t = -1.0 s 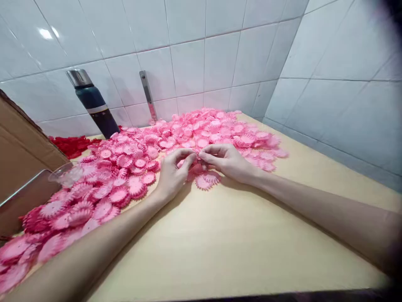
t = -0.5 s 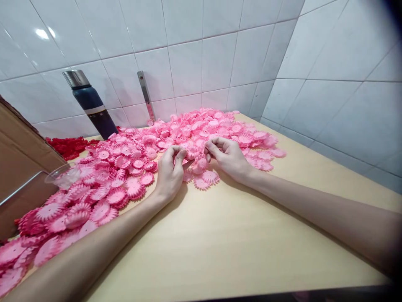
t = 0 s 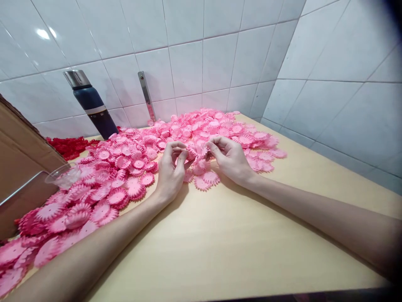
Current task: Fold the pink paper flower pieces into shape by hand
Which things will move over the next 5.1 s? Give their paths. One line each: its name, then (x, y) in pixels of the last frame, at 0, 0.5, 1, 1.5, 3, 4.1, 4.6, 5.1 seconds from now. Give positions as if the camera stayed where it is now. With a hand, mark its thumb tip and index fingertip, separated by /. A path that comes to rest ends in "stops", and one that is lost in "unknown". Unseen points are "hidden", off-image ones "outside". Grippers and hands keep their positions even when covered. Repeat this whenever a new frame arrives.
left hand: (189, 152)/(188, 151) (194, 158)/(189, 159) (197, 160)/(195, 159) (192, 152)/(190, 152) (193, 154)/(189, 153) (193, 154)/(188, 152) (192, 157)/(184, 153) (191, 156)/(191, 152)
right hand: (205, 143)/(206, 149) (196, 156)/(200, 158) (203, 149)/(207, 158) (207, 145)/(215, 146) (199, 156)/(197, 158) (197, 160)/(195, 162) (201, 152)/(202, 157) (204, 149)/(205, 149)

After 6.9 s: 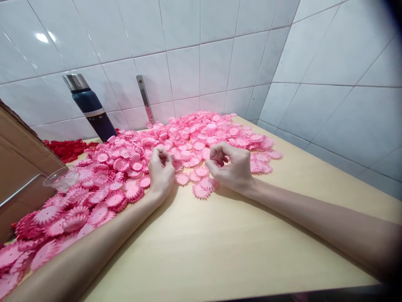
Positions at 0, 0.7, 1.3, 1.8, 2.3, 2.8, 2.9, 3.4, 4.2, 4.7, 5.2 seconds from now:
small stack of pink paper flower pieces: (171, 159) (193, 158) (186, 159) (190, 159) (194, 159) (190, 158) (192, 159) stops
left hand: (174, 156)/(169, 159) (194, 160)/(182, 155) (188, 158)/(177, 157) (191, 158)/(184, 156) (192, 159)/(184, 159) (191, 158)/(181, 158) (193, 158)/(183, 158) (193, 158)/(185, 158) (191, 157)/(190, 155) (194, 159)/(196, 156) (194, 161)/(189, 158)
right hand: (210, 159)/(211, 162) (199, 158)/(199, 163) (210, 150)/(211, 155) (205, 157)/(200, 164) (204, 154)/(205, 151) (200, 152)/(208, 150) (195, 157)/(205, 159) (194, 165)/(197, 166) (203, 155)/(198, 154) (198, 158)/(202, 155) (203, 154)/(205, 149)

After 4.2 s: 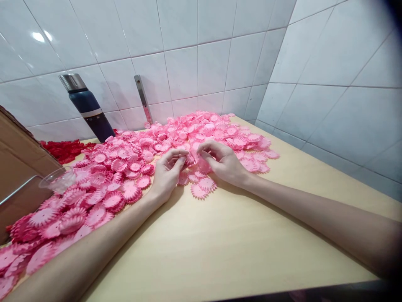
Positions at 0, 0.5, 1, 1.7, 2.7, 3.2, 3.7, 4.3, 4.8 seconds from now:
right hand: (201, 155)/(196, 154) (196, 158)/(200, 154) (201, 154)/(203, 149) (224, 140)/(225, 137) (191, 165)/(195, 166) (196, 153)/(197, 160) (193, 160)/(194, 164) (193, 159)/(195, 164) (200, 149)/(202, 155)

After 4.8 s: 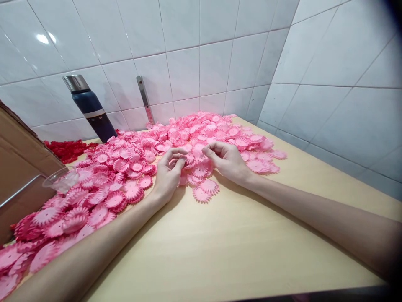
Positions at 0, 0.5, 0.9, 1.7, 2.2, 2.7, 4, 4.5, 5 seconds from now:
left hand: (187, 159)/(187, 156) (191, 160)/(193, 155) (196, 162)/(189, 160) (192, 160)/(187, 161) (193, 157)/(191, 154) (193, 159)/(189, 157) (194, 161)/(191, 156) (189, 161)/(194, 159) (200, 164)/(195, 163)
right hand: (202, 150)/(204, 156) (200, 156)/(197, 160) (205, 151)/(208, 147) (225, 135)/(227, 135) (190, 163)/(196, 165) (192, 161)/(197, 164) (197, 162)/(198, 167) (202, 159)/(201, 164) (196, 165)/(197, 168)

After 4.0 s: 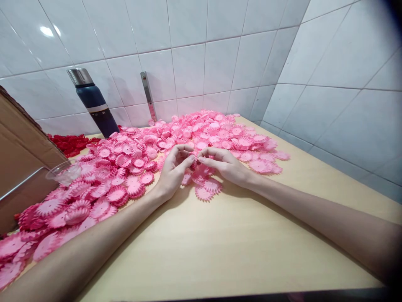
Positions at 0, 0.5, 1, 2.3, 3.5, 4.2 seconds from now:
left hand: (196, 158)/(193, 153) (191, 158)/(196, 157) (202, 162)/(197, 161) (202, 164)/(200, 158) (198, 164)/(200, 158) (199, 161)/(200, 162)
right hand: (199, 159)/(200, 165) (205, 157)/(203, 162) (198, 163)/(199, 165) (199, 162)/(202, 154) (197, 164)/(200, 155) (201, 158)/(208, 155)

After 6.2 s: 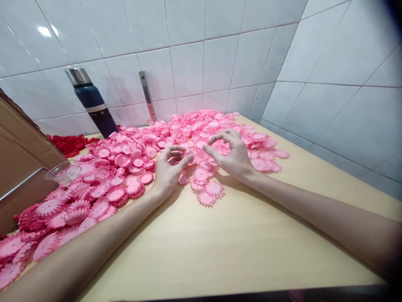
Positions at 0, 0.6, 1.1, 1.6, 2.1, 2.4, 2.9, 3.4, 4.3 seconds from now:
left hand: (194, 156)/(186, 152) (195, 155)/(192, 154) (194, 154)/(190, 152) (190, 156)/(196, 153) (195, 158)/(183, 146) (196, 158)/(185, 150) (193, 154)/(193, 151) (196, 156)/(193, 152) (188, 156)/(192, 154)
right hand: (205, 147)/(209, 147) (195, 160)/(197, 160) (196, 159)/(197, 161) (205, 155)/(204, 152) (202, 152)/(206, 151) (206, 150)/(209, 152) (196, 156)/(203, 158) (196, 162)/(196, 161) (200, 153)/(199, 158)

